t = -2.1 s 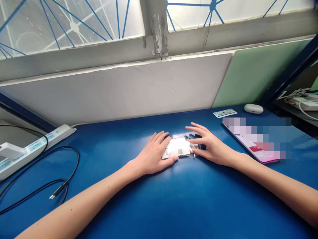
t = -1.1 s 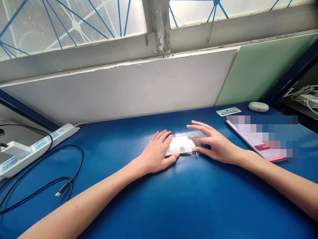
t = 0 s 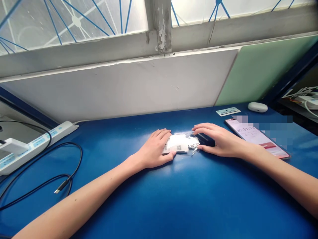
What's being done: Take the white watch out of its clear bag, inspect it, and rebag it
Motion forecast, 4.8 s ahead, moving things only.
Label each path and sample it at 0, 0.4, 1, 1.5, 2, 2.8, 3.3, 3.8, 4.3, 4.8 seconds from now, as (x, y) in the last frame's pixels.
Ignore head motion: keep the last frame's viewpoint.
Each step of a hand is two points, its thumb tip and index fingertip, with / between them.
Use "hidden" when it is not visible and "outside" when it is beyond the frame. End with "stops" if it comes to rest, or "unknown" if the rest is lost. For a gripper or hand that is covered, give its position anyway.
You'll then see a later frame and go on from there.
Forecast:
white wristwatch: (188, 141) (190, 143) (194, 143) (195, 141) (194, 137) (199, 120) (193, 130) (182, 120) (175, 128) (175, 131)
left hand: (175, 153)/(174, 137) (175, 155)/(175, 139) (176, 155)/(175, 138) (175, 154)/(175, 139) (176, 153)/(175, 138) (175, 155)/(174, 136) (175, 143)/(169, 123) (181, 142)/(187, 136) (186, 137)/(203, 149) (182, 132)/(195, 148)
right hand: (198, 147)/(193, 136) (192, 151)/(189, 141) (194, 151)/(189, 140) (196, 147)/(191, 139) (199, 139)/(192, 135) (205, 125)/(202, 120) (201, 133)/(196, 125) (181, 112)/(184, 116) (173, 106)/(164, 118) (170, 111)/(158, 116)

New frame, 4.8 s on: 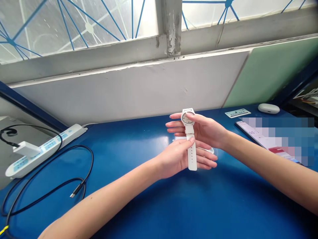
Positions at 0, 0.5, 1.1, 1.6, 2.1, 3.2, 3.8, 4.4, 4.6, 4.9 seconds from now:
left hand: (197, 135)/(212, 150) (196, 133)/(210, 150) (197, 138)/(210, 153) (193, 137)/(207, 148) (195, 139)/(207, 152) (197, 136)/(207, 145) (203, 143)/(212, 151) (201, 143)/(211, 150) (202, 141)/(209, 148) (199, 139)/(206, 145)
right hand: (184, 113)/(172, 118) (186, 111)/(171, 115) (185, 114)/(172, 122) (191, 107)/(171, 119) (189, 107)/(171, 121) (183, 115)/(177, 119) (183, 118)/(173, 120) (188, 111)/(173, 120) (189, 109)/(173, 118) (195, 105)/(174, 113)

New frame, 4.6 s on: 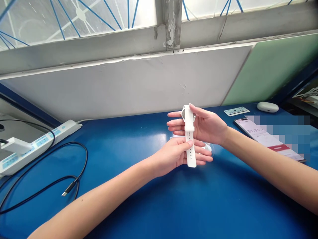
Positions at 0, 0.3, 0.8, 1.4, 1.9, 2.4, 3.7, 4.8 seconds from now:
white wristwatch: (189, 131) (188, 129) (200, 107) (187, 116) (184, 121) (190, 133) (191, 134) (197, 142)
clear plastic bag with white label: (203, 147) (203, 147) (203, 147) (203, 147) (203, 147) (203, 147) (203, 147) (199, 152)
left hand: (200, 139)/(207, 147) (197, 137)/(204, 143) (182, 127)/(200, 135) (192, 129)/(188, 122) (195, 129)/(198, 132) (204, 141)/(209, 152) (201, 140)/(209, 150) (193, 148)/(195, 138)
right hand: (187, 106)/(171, 115) (194, 102)/(172, 110) (202, 90)/(196, 91) (188, 101)/(186, 108) (182, 110)/(182, 115) (187, 102)/(170, 115) (190, 98)/(171, 114) (211, 147)/(200, 143)

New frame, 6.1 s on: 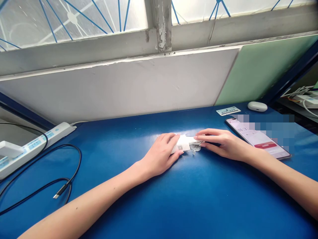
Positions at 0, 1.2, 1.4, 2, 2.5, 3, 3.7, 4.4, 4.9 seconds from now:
right hand: (204, 145)/(193, 140) (200, 145)/(195, 142) (196, 154)/(190, 145) (199, 150)/(192, 136) (199, 151)/(190, 141) (195, 152)/(187, 142) (195, 153)/(185, 142) stops

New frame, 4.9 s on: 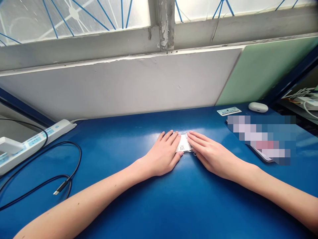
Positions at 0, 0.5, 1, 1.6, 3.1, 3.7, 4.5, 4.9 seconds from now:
white wristwatch: hidden hidden hidden (201, 137) (186, 146) (185, 145) stops
clear plastic bag with white label: (184, 143) (183, 143) (187, 145) (194, 141) (187, 148) (185, 146) stops
left hand: (183, 153)/(182, 138) (184, 155)/(183, 137) (185, 153)/(187, 139) (185, 156)/(183, 130) (183, 165)/(182, 133) stops
right hand: (195, 150)/(183, 142) (190, 152)/(183, 141) (201, 140)/(188, 136) (209, 130)/(206, 129) (197, 163)/(189, 131) (193, 159)/(186, 130) unknown

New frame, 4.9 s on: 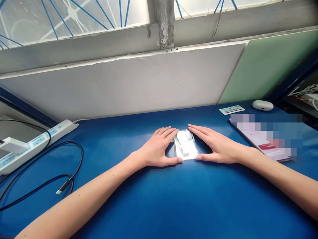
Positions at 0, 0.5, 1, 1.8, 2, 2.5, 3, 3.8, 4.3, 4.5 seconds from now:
left hand: (184, 163)/(181, 132) (183, 163)/(180, 131) (183, 164)/(178, 130) (183, 163)/(180, 131) (180, 157)/(179, 130) (173, 142)/(181, 135) (177, 144)/(179, 136) (180, 159)/(176, 134) stops
right hand: (197, 158)/(188, 128) (197, 158)/(188, 128) (197, 159)/(189, 129) (196, 147)/(189, 129) (198, 139)/(192, 132) (197, 150)/(192, 138) (200, 161)/(188, 135) (201, 156)/(190, 130) stops

